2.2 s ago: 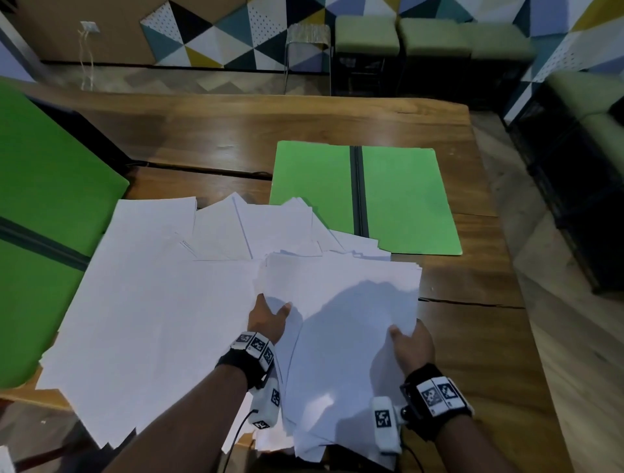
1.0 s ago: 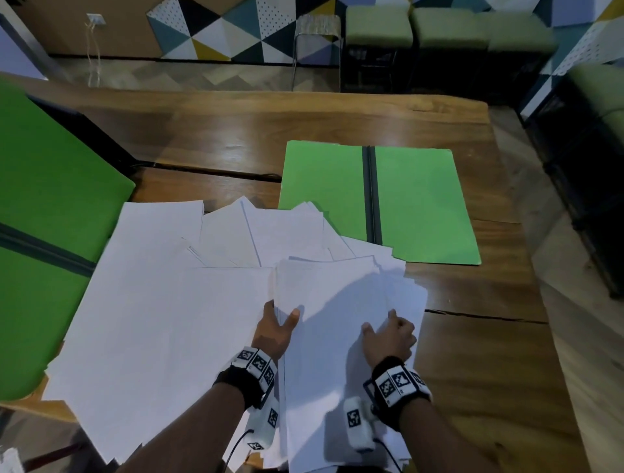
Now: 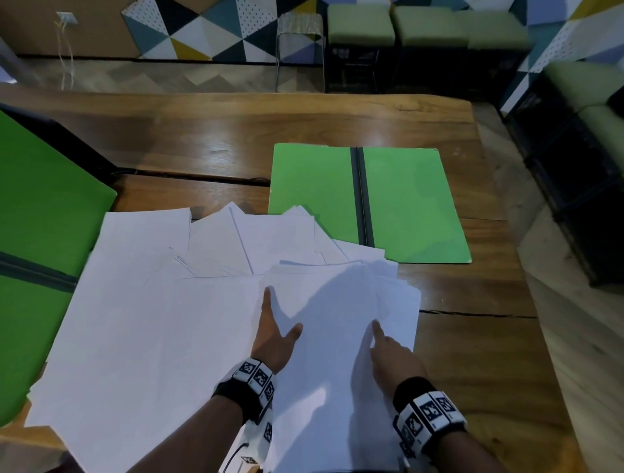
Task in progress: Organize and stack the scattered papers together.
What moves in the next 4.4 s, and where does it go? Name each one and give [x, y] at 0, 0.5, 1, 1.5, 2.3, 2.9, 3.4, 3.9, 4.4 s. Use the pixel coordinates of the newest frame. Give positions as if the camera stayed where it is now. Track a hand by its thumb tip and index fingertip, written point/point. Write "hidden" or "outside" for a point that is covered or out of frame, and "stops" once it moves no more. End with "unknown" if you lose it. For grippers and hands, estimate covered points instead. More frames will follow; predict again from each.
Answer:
thick stack of white papers: [327, 366] [330, 361] [337, 356] [334, 343] [242, 368] [235, 377] [234, 381] [237, 379] [230, 380]
bunch of white paper sheets: hidden hidden hidden hidden hidden [312, 324] [377, 250] hidden hidden
left hand: [299, 323]/[267, 287] [295, 312]/[270, 279] [304, 317]/[290, 291] [308, 301]/[297, 283] [206, 357]/[199, 352] [194, 368]/[184, 361] [192, 370]/[184, 366] [174, 351]/[170, 356] [185, 356]/[176, 360]
right hand: [380, 349]/[377, 313] [368, 320]/[370, 304] [356, 311]/[376, 297] [372, 318]/[375, 306] [291, 342]/[288, 331] [317, 305]/[334, 287] [395, 230]/[408, 216] [269, 320]/[291, 287] [296, 291]/[323, 277]

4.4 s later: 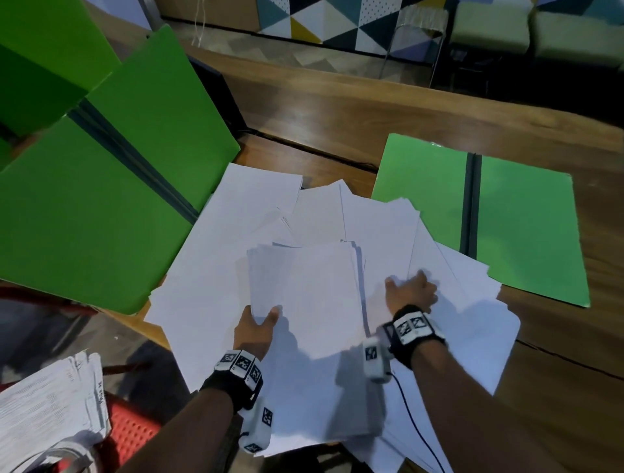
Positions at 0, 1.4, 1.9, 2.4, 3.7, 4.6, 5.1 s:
thick stack of white papers: [310, 341] [313, 340] [310, 341] [323, 343] [490, 376] [534, 401] [528, 395]
bunch of white paper sheets: [387, 263] [405, 276] [478, 305] hidden hidden hidden hidden
bunch of white paper sheets: hidden hidden hidden hidden [295, 322] [300, 325] [291, 309]
left hand: [278, 306]/[266, 308] [279, 303]/[262, 306] [280, 300]/[252, 301] [271, 296]/[253, 299] [409, 348]/[401, 324] [289, 306]/[240, 299] [267, 263]/[254, 259]
right hand: [389, 279]/[417, 274] [443, 252]/[456, 247] [517, 300]/[526, 292] [378, 315]/[404, 286] [538, 384]/[541, 373] [582, 411]/[600, 406] [560, 397]/[571, 407]

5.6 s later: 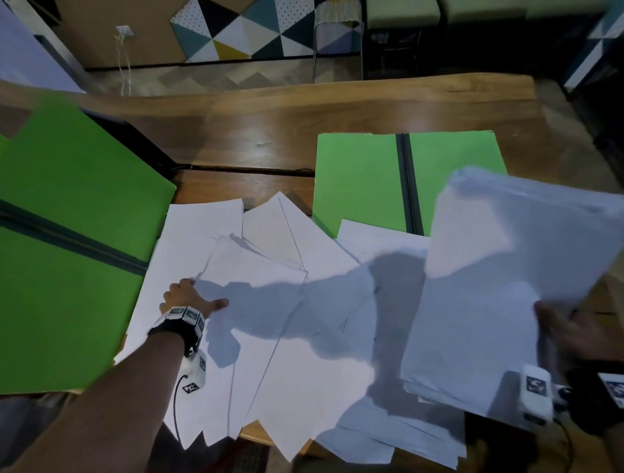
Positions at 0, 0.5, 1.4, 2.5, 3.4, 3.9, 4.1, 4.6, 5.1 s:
thick stack of white papers: [492, 297] [410, 317] [406, 316] [407, 324] [411, 314] [412, 316] [410, 321] [410, 332] [442, 326]
bunch of white paper sheets: [244, 332] [241, 334] [282, 298] hidden hidden hidden hidden hidden hidden
loose white paper sheets: [185, 268] [185, 268] [185, 268] [185, 268] [185, 268] [185, 268] [185, 268] [185, 268] [205, 305]
left hand: [227, 302]/[188, 285] [229, 304]/[192, 292] [252, 287]/[242, 265] [373, 287]/[341, 259] [408, 230]/[375, 209] [452, 234]/[435, 207] [482, 247]/[441, 217] [464, 230]/[436, 203] [270, 320]/[257, 298]
right hand: [535, 297]/[540, 303] [444, 308]/[453, 300] [442, 307]/[459, 291] [449, 317]/[481, 279] [449, 297]/[476, 258] [444, 291]/[473, 257] [441, 296]/[476, 254] [444, 294]/[455, 278] [489, 305]/[499, 286]

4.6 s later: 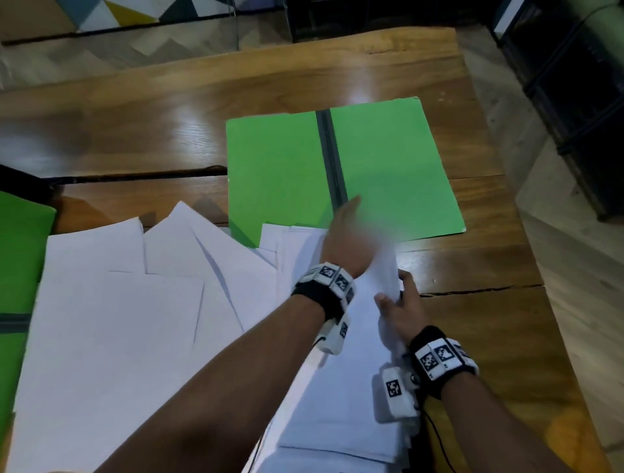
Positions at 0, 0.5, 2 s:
thick stack of white papers: [343, 346] [380, 327] [363, 344]
loose white paper sheets: [107, 356] [104, 359] [145, 332]
left hand: [387, 227]/[358, 197] [189, 359]/[173, 334] [103, 358]/[42, 355]
right hand: [377, 295]/[387, 275] [422, 300]/[432, 277] [389, 309]/[398, 288]

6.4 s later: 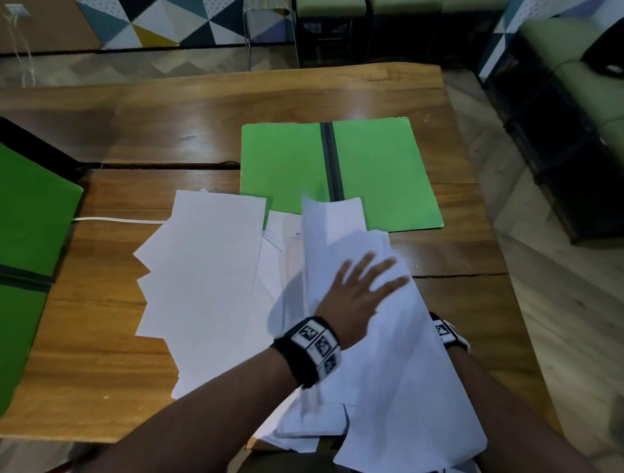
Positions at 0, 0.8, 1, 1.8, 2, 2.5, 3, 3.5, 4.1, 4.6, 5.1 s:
thick stack of white papers: hidden hidden [337, 338] [345, 336] [345, 333] [343, 324] [336, 328] [340, 332] [344, 333] [346, 334] [364, 322]
white paper sheet: [400, 361] [410, 303] [380, 303] [343, 285] [339, 279] [337, 294] hidden hidden hidden hidden hidden
left hand: [370, 318]/[403, 278] [401, 227]/[412, 242] [370, 182]/[388, 201] [351, 234]/[357, 215] [321, 225]/[302, 200] [337, 231]/[328, 211] [334, 250]/[331, 222] [313, 296]/[284, 260] [317, 307]/[284, 273] [314, 304]/[289, 276] [207, 289]/[158, 276]

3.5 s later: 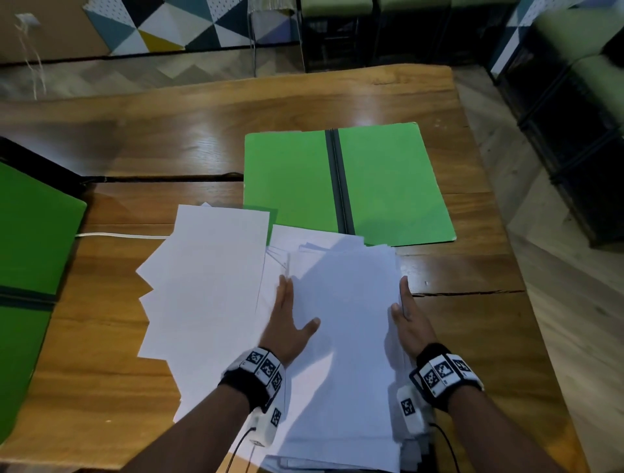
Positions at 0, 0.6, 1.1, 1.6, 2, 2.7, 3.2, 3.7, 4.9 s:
thick stack of white papers: [346, 356] [351, 356] [353, 357] [372, 343] [375, 341] [381, 339] [379, 337] [380, 336] [377, 342]
loose white paper sheets: [210, 293] [210, 293] [210, 293] [224, 299] [235, 296] [245, 306] [222, 316] [218, 313] [242, 275]
left hand: [318, 317]/[287, 279] [323, 329]/[289, 292] [319, 326]/[294, 295] [210, 307]/[160, 294] [203, 286]/[183, 287] [210, 301]/[198, 303] [191, 342]/[156, 356] [180, 320]/[147, 333] [228, 282]/[204, 289]
right hand: [393, 304]/[403, 277] [394, 312]/[406, 282] [374, 323]/[388, 298] [395, 309]/[408, 283] [394, 309]/[410, 287] [398, 309]/[407, 290] stops

